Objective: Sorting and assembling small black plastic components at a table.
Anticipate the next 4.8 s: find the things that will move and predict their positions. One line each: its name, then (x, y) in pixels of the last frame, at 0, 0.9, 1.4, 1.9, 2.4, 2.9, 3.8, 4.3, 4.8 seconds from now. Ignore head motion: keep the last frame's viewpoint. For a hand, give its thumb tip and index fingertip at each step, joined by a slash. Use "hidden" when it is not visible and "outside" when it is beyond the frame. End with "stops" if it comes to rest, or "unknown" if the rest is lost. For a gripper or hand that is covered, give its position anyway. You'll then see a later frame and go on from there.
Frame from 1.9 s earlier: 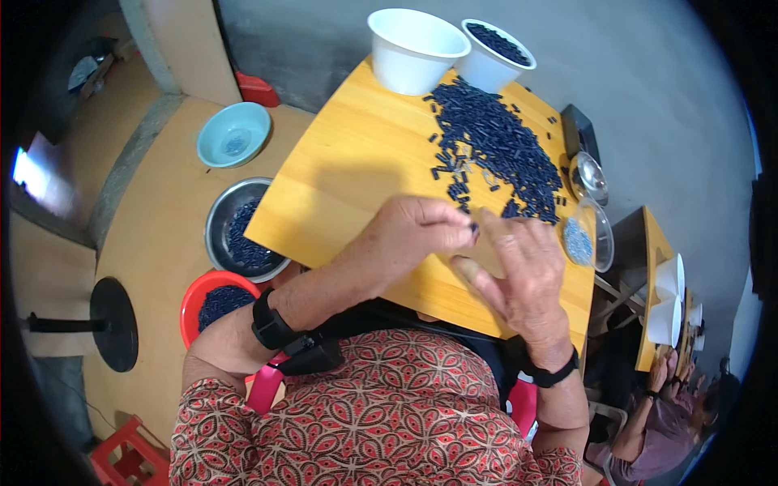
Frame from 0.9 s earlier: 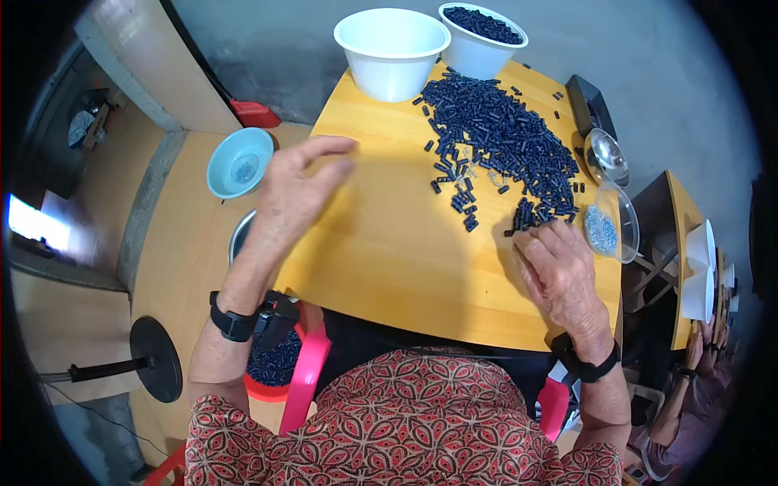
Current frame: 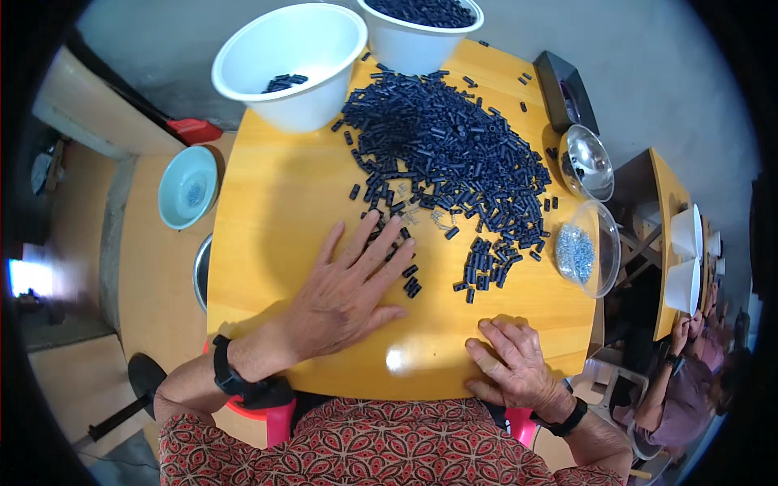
left hand: (398, 317)/(411, 248) (393, 326)/(402, 264) (399, 320)/(415, 255) (390, 319)/(407, 253) (394, 319)/(410, 251) (397, 311)/(419, 242) (411, 308)/(419, 235) (463, 350)/(483, 282) (452, 346)/(476, 289)
right hand: (471, 386)/(472, 346) (476, 389)/(449, 375) (474, 400)/(456, 366) (467, 400)/(451, 367) (470, 393)/(458, 363) (476, 399)/(477, 355) (721, 313)/(744, 298) (547, 306)/(553, 282) (509, 284)/(511, 266)

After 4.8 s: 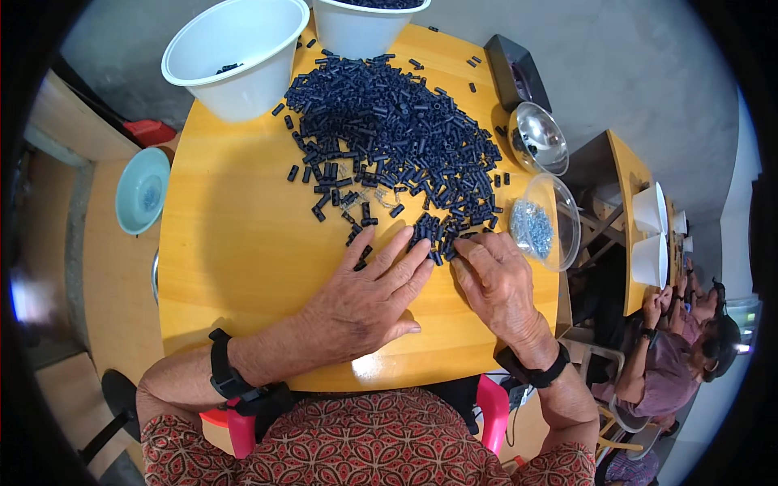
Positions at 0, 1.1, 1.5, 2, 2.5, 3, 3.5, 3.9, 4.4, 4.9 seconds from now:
small black plastic component: hidden (453, 237) (420, 250) (405, 268) (412, 260) (418, 274) (417, 281) (412, 271) (410, 264) (407, 241)
left hand: (408, 331)/(427, 269) (399, 273)/(409, 240) (399, 266)/(408, 249) (402, 282)/(407, 269) (404, 267)/(413, 267) (409, 271)/(416, 273) (406, 274)/(412, 275) (401, 269)/(410, 268) (405, 269)/(415, 269) (396, 252)/(406, 249)
right hand: (462, 264)/(463, 244) (450, 241)/(449, 224) (426, 258)/(428, 247) (465, 288)/(465, 272) (452, 288)/(452, 269) (415, 290)/(421, 263) (417, 294)/(420, 273) (415, 284)/(421, 260) (413, 282)/(419, 259) (465, 347)/(489, 334)

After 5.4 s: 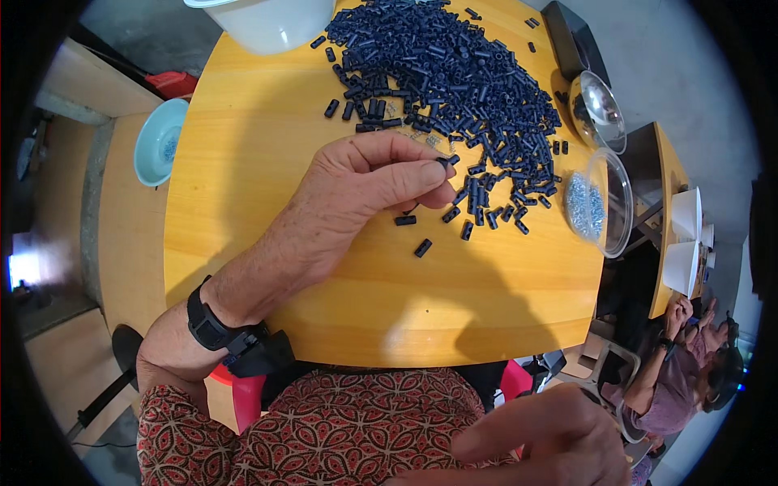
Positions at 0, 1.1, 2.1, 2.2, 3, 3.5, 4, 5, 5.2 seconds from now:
small black plastic component: (441, 163) (441, 163) (474, 217) (474, 218) (469, 210) (468, 209) (461, 207) (438, 158) (428, 140)
left hand: (431, 169)/(442, 170) (432, 176)/(441, 161) (461, 229)/(465, 214) (461, 229)/(466, 215) (452, 223)/(458, 201) (455, 220)/(464, 211) (453, 217)/(459, 209) (425, 174)/(429, 162) (419, 158)/(422, 142)
right hand: outside (512, 222)/(509, 206) (496, 217)/(499, 195) (496, 219)/(500, 196) (472, 228)/(484, 211) (467, 231)/(484, 199) (465, 235)/(477, 195) (511, 219)/(514, 210) (514, 191)/(515, 179)

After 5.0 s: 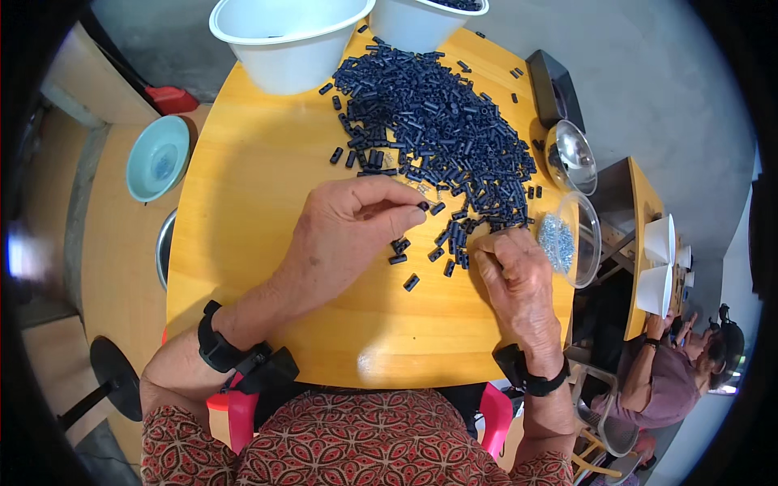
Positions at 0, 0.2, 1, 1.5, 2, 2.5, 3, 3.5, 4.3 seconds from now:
small black plastic component: (423, 207) (415, 192) (419, 202) (428, 206) (435, 219) (436, 220) (435, 229) (429, 219) (428, 225)
left hand: (412, 221)/(415, 210) (407, 207)/(410, 193) (409, 215)/(411, 202) (416, 219)/(424, 207) (424, 228)/(428, 217) (424, 233)/(429, 219) (425, 239)/(432, 224) (418, 232)/(426, 224) (422, 235)/(426, 227)
right hand: (485, 257)/(487, 249) (487, 234)/(488, 223) (451, 201)/(460, 200) (444, 212)/(443, 202) (453, 219)/(457, 205) (443, 224)/(446, 211) (441, 242)/(462, 210) (428, 248)/(438, 228) (531, 225)/(541, 205)

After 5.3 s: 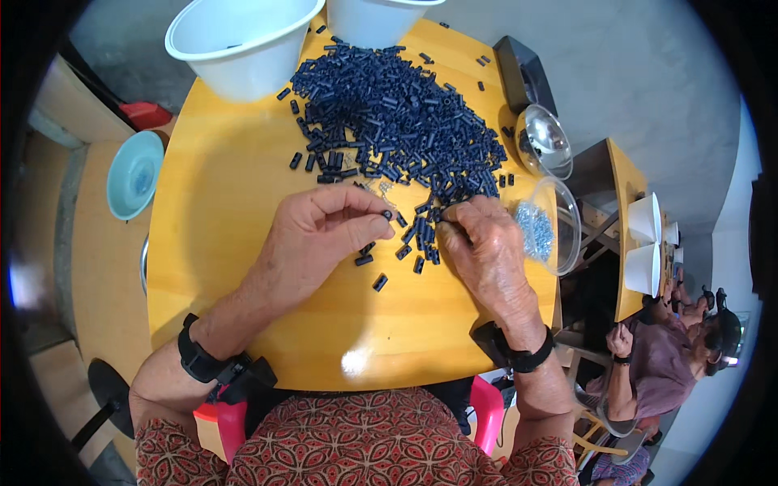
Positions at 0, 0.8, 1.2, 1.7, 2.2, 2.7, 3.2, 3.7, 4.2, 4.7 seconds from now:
small black plastic component: (387, 215) (411, 240) (408, 240) (415, 244) (416, 242) (418, 244) (416, 240) (412, 236) (411, 236) (408, 230)
left hand: (379, 226)/(386, 216) (400, 253)/(410, 241) (398, 249)/(408, 236) (405, 255)/(413, 242) (406, 255)/(414, 240) (405, 258)/(412, 239) (402, 252)/(410, 237) (400, 245)/(412, 233) (402, 250)/(409, 238) (396, 241)/(404, 233)
right hand: (450, 230)/(451, 218) (430, 248)/(429, 231) (422, 249)/(422, 230) (438, 233)/(442, 218) (434, 236)/(440, 219) (424, 244)/(435, 229) (406, 264)/(424, 237) (407, 253)/(420, 225) (419, 249)/(424, 231) (410, 258)/(427, 218)

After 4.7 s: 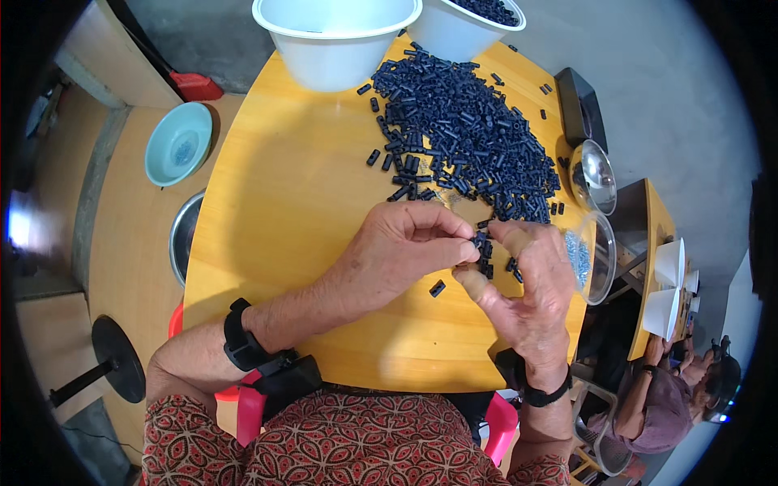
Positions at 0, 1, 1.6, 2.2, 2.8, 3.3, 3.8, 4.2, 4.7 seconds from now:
left hand: (463, 250)/(470, 244) (468, 260)/(474, 257) (464, 265)/(468, 257) (466, 256)/(469, 253) (464, 260)/(465, 257) (462, 251)/(464, 248) (464, 246)/(468, 250) (462, 263)/(462, 266) (463, 257)/(462, 262)
right hand: (472, 268)/(497, 232) (473, 268)/(491, 250) (485, 262)/(493, 254) (471, 271)/(490, 242) (480, 267)/(490, 251) (474, 268)/(492, 245) (473, 265)/(491, 241) (467, 270)/(485, 259) (464, 265)/(483, 255)

